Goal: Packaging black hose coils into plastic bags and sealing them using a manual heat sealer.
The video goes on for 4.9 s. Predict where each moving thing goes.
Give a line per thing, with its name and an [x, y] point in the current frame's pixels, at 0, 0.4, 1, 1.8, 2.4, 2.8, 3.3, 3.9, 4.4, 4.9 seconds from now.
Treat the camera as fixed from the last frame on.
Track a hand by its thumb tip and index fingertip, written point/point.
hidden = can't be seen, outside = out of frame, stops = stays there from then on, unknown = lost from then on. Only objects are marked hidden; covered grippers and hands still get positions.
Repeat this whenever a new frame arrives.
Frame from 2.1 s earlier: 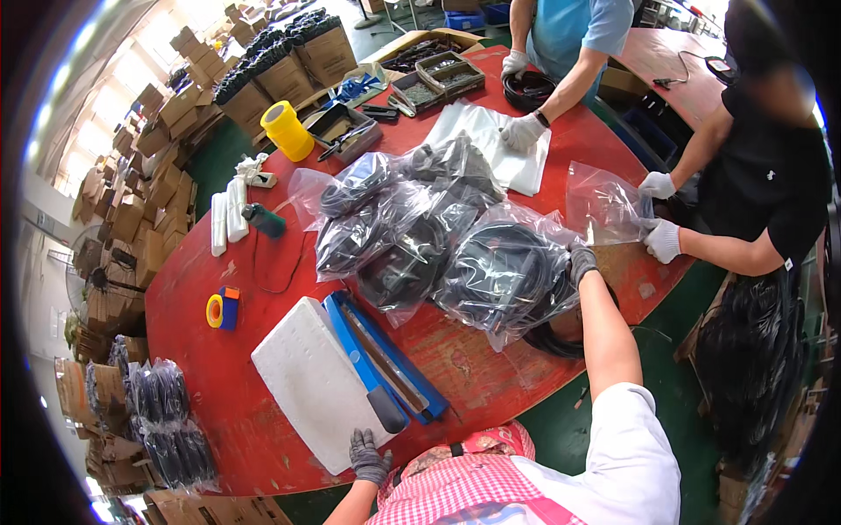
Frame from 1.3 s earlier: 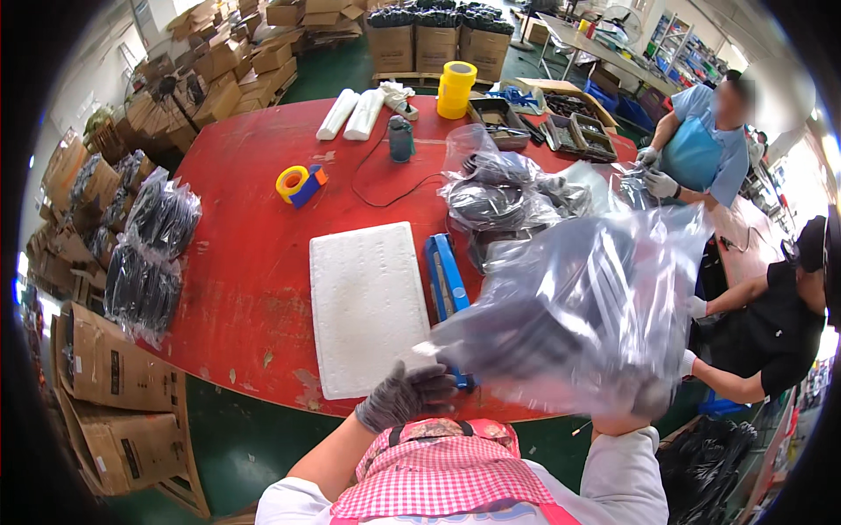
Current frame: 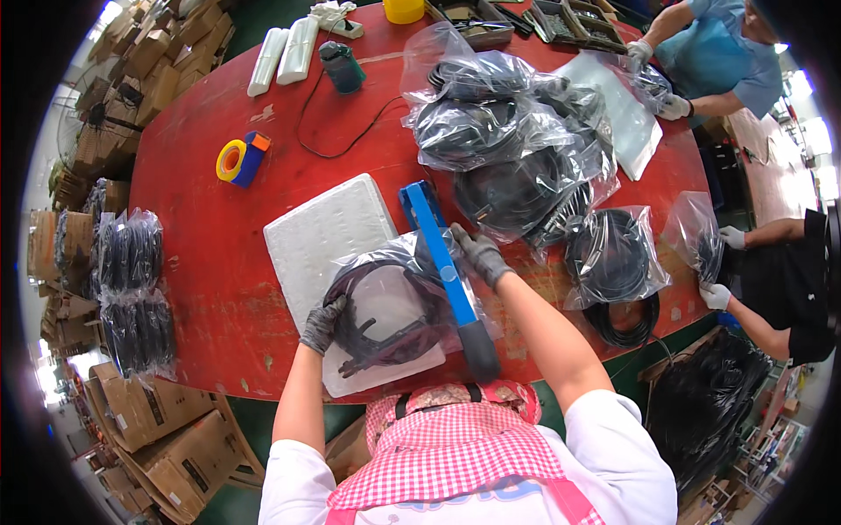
black hose coil in clear bag: [390, 310] [387, 308] [386, 314] [385, 311] [384, 312] [383, 310] [383, 311] [379, 316] [277, 363] [275, 347]
left hand: [343, 296]/[347, 290] [346, 297]/[348, 293] [346, 294]/[349, 293] [345, 293]/[348, 290] [346, 292]/[347, 289] [347, 289]/[349, 290] [348, 290]/[350, 289] [350, 296]/[349, 289] [263, 365]/[271, 366] [272, 367]/[276, 372]
right hand: [453, 236]/[462, 241] [448, 218]/[458, 220] [459, 339]/[468, 309] stops

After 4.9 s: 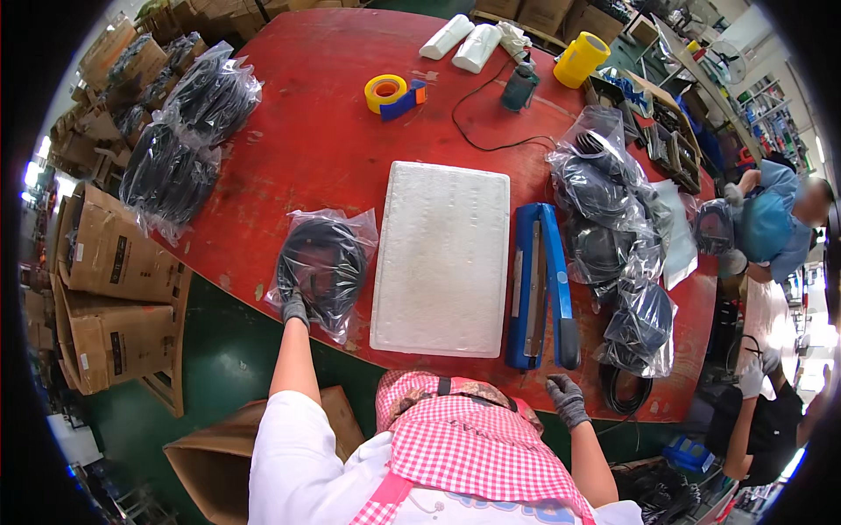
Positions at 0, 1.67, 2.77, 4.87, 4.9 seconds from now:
black hose coil in clear bag: [322, 268] [340, 267] stops
black hose coil in clear bag: [714, 226] [632, 277] [555, 351] [470, 287] [470, 287]
left hand: [296, 285]/[291, 293] [443, 357]/[438, 327] [457, 338]/[467, 300] [456, 344]/[453, 342] [456, 339]/[454, 339]
right hand: [548, 383]/[547, 378] [660, 307]/[657, 298] [630, 372]/[616, 371] [526, 348]/[527, 337] [527, 348]/[527, 337]

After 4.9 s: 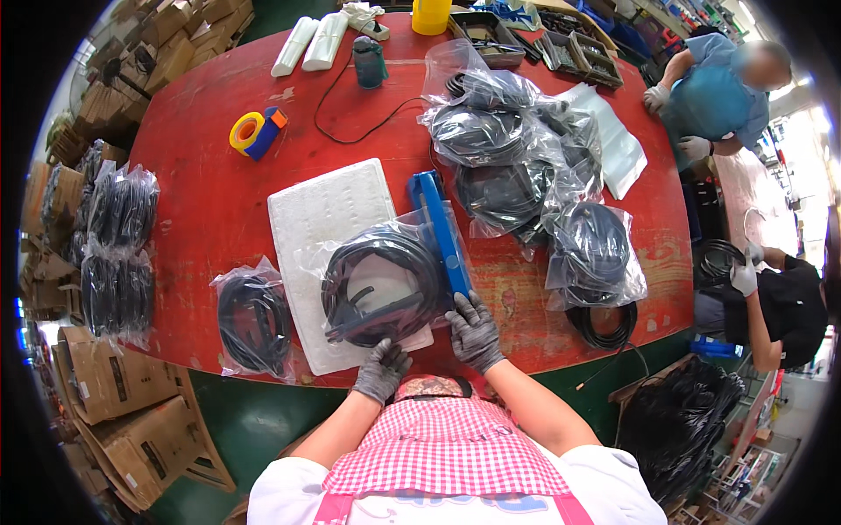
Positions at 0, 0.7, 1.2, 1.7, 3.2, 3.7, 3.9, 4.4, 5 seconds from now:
black hose coil in clear bag: [381, 286] [381, 285] [382, 283] [381, 284] [246, 321] stops
black hose coil in clear bag: [591, 241] [591, 241] [591, 241] [591, 241] [591, 241] [591, 241] [591, 242] [600, 234] [424, 349]
left hand: [388, 342]/[388, 342] [395, 320]/[396, 321] [399, 316]/[399, 318] [400, 309]/[400, 313] [282, 324]/[254, 301] [310, 297]/[281, 277] [312, 281]/[279, 262] [327, 319]/[290, 283] [353, 340]/[377, 318]

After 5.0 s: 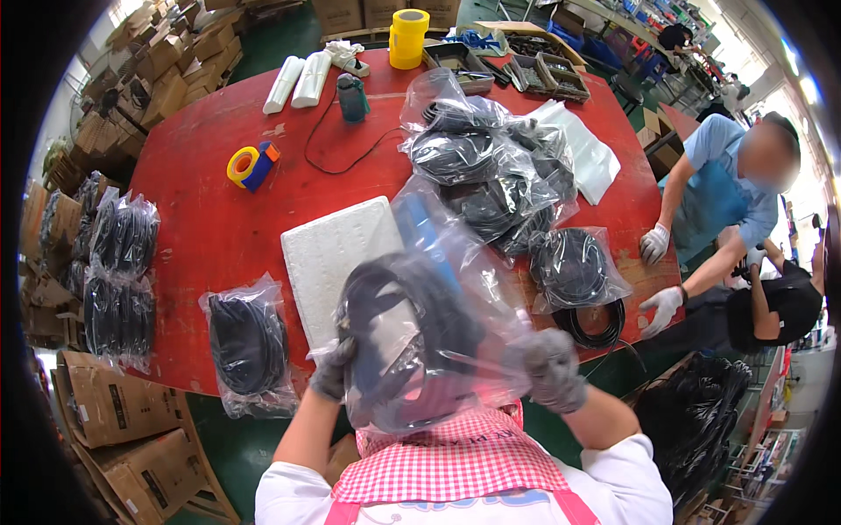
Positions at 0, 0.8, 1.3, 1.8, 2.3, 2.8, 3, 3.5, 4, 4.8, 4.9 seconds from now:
black hose coil in clear bag: [414, 341] [388, 299] [382, 298] [382, 297] [384, 296] [384, 296] [384, 296] [387, 293] [386, 315] [245, 342] [242, 340]
left hand: [349, 343]/[372, 326] [352, 284]/[353, 278] [349, 280]/[347, 271] [353, 308]/[333, 279] [355, 293]/[326, 274] [355, 277]/[335, 274] [357, 278]/[338, 276] [360, 273]/[342, 275] [357, 311]/[350, 307] [228, 359]/[227, 365] [225, 364]/[204, 369]
right hand: [524, 365]/[506, 368] [488, 306]/[483, 321] [447, 335]/[452, 307] [451, 336]/[451, 313] [453, 335]/[452, 312] [455, 334]/[454, 311] [456, 333]/[454, 310] [456, 330]/[455, 309] [459, 361]/[451, 359] [259, 342]/[286, 350] [267, 340]/[285, 352]

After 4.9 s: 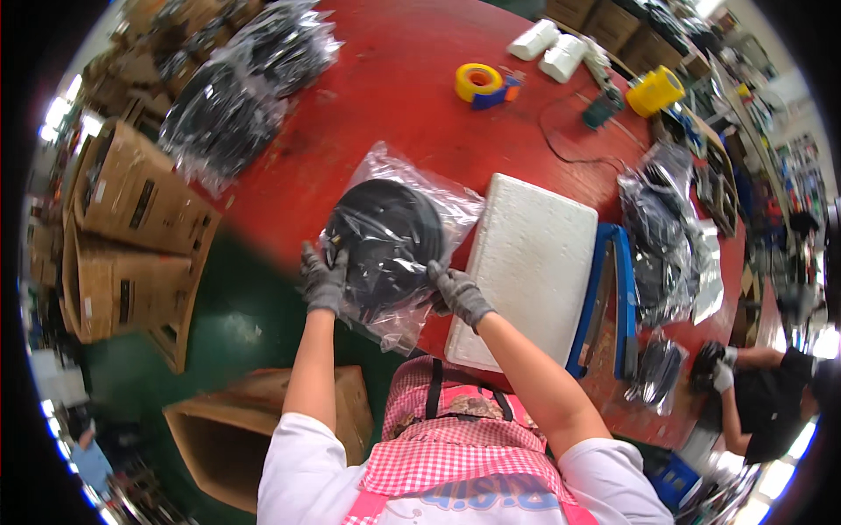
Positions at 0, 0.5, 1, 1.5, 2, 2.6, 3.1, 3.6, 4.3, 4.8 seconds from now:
black hose coil in clear bag: [658, 371] [658, 371] [624, 361] [689, 367] [572, 367] [555, 305] [541, 295] [541, 295] [541, 295] [548, 292]
blue manual heat sealer: [614, 301] [614, 301] [614, 301] [614, 301] [614, 301] [614, 301] [598, 291] [595, 290] [597, 291] [605, 293]
left hand: [340, 253]/[307, 242] [405, 255]/[385, 220] [498, 370]/[508, 327] [510, 364]/[517, 328] [524, 347]/[521, 322] [531, 279]/[528, 263] [515, 275]/[506, 263] [530, 366]/[519, 359] [536, 322]/[530, 330] [541, 316]/[536, 324]
right hand: [429, 264]/[430, 285] [569, 406]/[555, 416] [650, 401]/[638, 394] [682, 366]/[684, 358] [625, 411]/[612, 407] [613, 371]/[602, 382] [576, 357]/[596, 340] [579, 358]/[593, 341] [581, 357]/[596, 340] [591, 358]/[608, 338]

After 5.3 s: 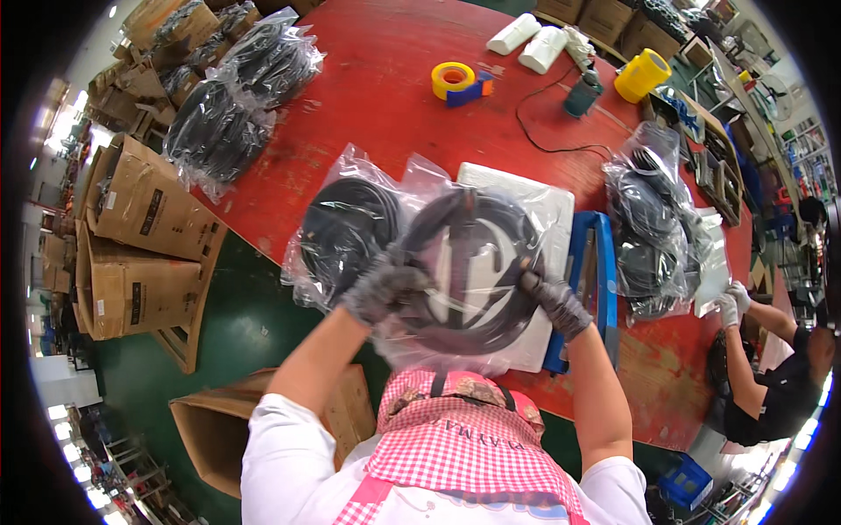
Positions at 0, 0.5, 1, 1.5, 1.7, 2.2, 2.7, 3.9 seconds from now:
black hose coil in clear bag: [468, 272] [351, 237] stops
black hose coil in clear bag: [643, 206] [643, 206] [643, 206] [603, 201] [644, 183] [509, 304] [531, 328] [505, 292]
left hand: [424, 277]/[431, 251] [321, 195]/[319, 196] [377, 252]/[356, 212] [449, 335]/[449, 315] [470, 312]/[470, 297] [459, 304]/[473, 309] [537, 298]/[539, 282] [494, 266]/[495, 256]
right hand: [523, 276]/[516, 260] [367, 250]/[377, 252] [645, 233]/[631, 237] [664, 220]/[658, 222] [673, 187]/[677, 184] [581, 390]/[577, 369] [574, 398]/[569, 405] [561, 351]/[574, 331]

